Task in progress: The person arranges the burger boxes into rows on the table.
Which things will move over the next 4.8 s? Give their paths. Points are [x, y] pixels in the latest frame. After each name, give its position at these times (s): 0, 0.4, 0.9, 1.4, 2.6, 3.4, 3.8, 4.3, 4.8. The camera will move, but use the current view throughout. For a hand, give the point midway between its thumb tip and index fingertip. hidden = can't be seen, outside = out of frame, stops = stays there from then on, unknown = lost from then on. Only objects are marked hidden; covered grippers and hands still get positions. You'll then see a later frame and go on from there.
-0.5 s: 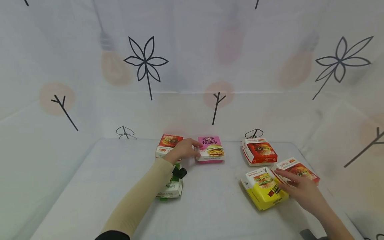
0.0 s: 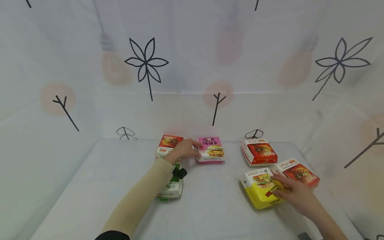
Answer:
yellow and white burger box: [262, 188] [249, 187] [232, 186] [224, 186] [219, 185] [216, 184] [216, 185] [216, 186] [217, 188]
left hand: [208, 152] [208, 152] [208, 152] [210, 153] [214, 180] [214, 185] [214, 185] [211, 182] [212, 180]
right hand: [276, 185] [264, 185] [245, 184] [236, 184] [230, 182] [234, 184] [232, 184] [232, 188] [232, 184]

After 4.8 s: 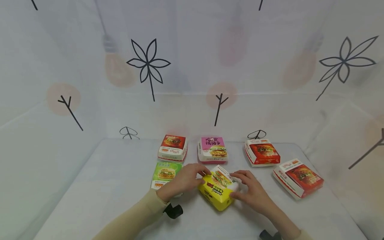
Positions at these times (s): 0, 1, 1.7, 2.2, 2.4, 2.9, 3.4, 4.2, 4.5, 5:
left hand: [214, 180] [217, 184] [220, 190] [218, 188] [217, 187] [212, 181] [217, 185] stops

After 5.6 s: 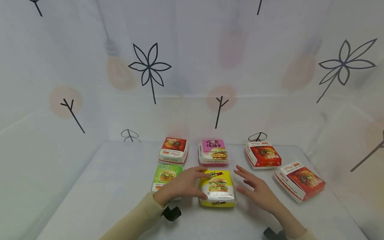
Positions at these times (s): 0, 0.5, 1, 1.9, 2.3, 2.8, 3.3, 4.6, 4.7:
red and white burger box: [263, 154] [263, 154] [263, 154] [258, 154] [253, 154] [252, 154] [251, 154] [251, 157] [251, 158]
right hand: [239, 179] [266, 160] [284, 149] [272, 153] [266, 153] [265, 152] [262, 152] stops

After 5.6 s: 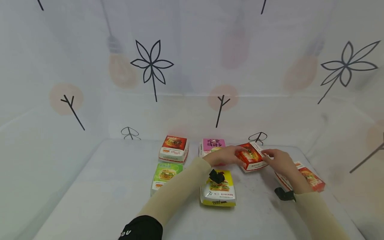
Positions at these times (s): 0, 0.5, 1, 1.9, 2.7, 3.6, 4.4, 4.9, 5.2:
red and white burger box: [301, 179] [301, 179] [301, 179] [301, 179] [301, 179] [301, 179] [297, 180] [293, 182] [287, 183]
right hand: [268, 157] [264, 157] [263, 158] [266, 160] [263, 160] [278, 160] [313, 172] [310, 175] [302, 177]

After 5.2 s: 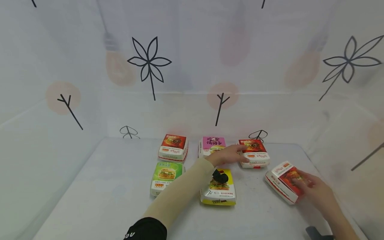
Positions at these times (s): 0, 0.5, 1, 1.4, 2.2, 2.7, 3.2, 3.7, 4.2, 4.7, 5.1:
red and white burger box: [287, 181] [277, 186] [272, 189] [270, 189] stops
right hand: [303, 175] [292, 180] [284, 181] [281, 181] [282, 181] [281, 180] [280, 180] [287, 186] [286, 185] [281, 184] [279, 185]

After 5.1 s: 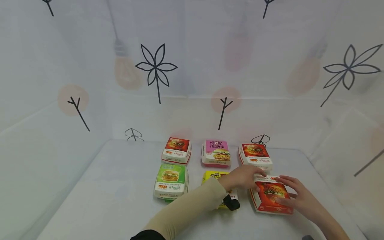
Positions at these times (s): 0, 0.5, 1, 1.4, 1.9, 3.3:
right hand: [282, 188] [282, 190] [281, 188] [287, 190] [286, 190] [291, 193]

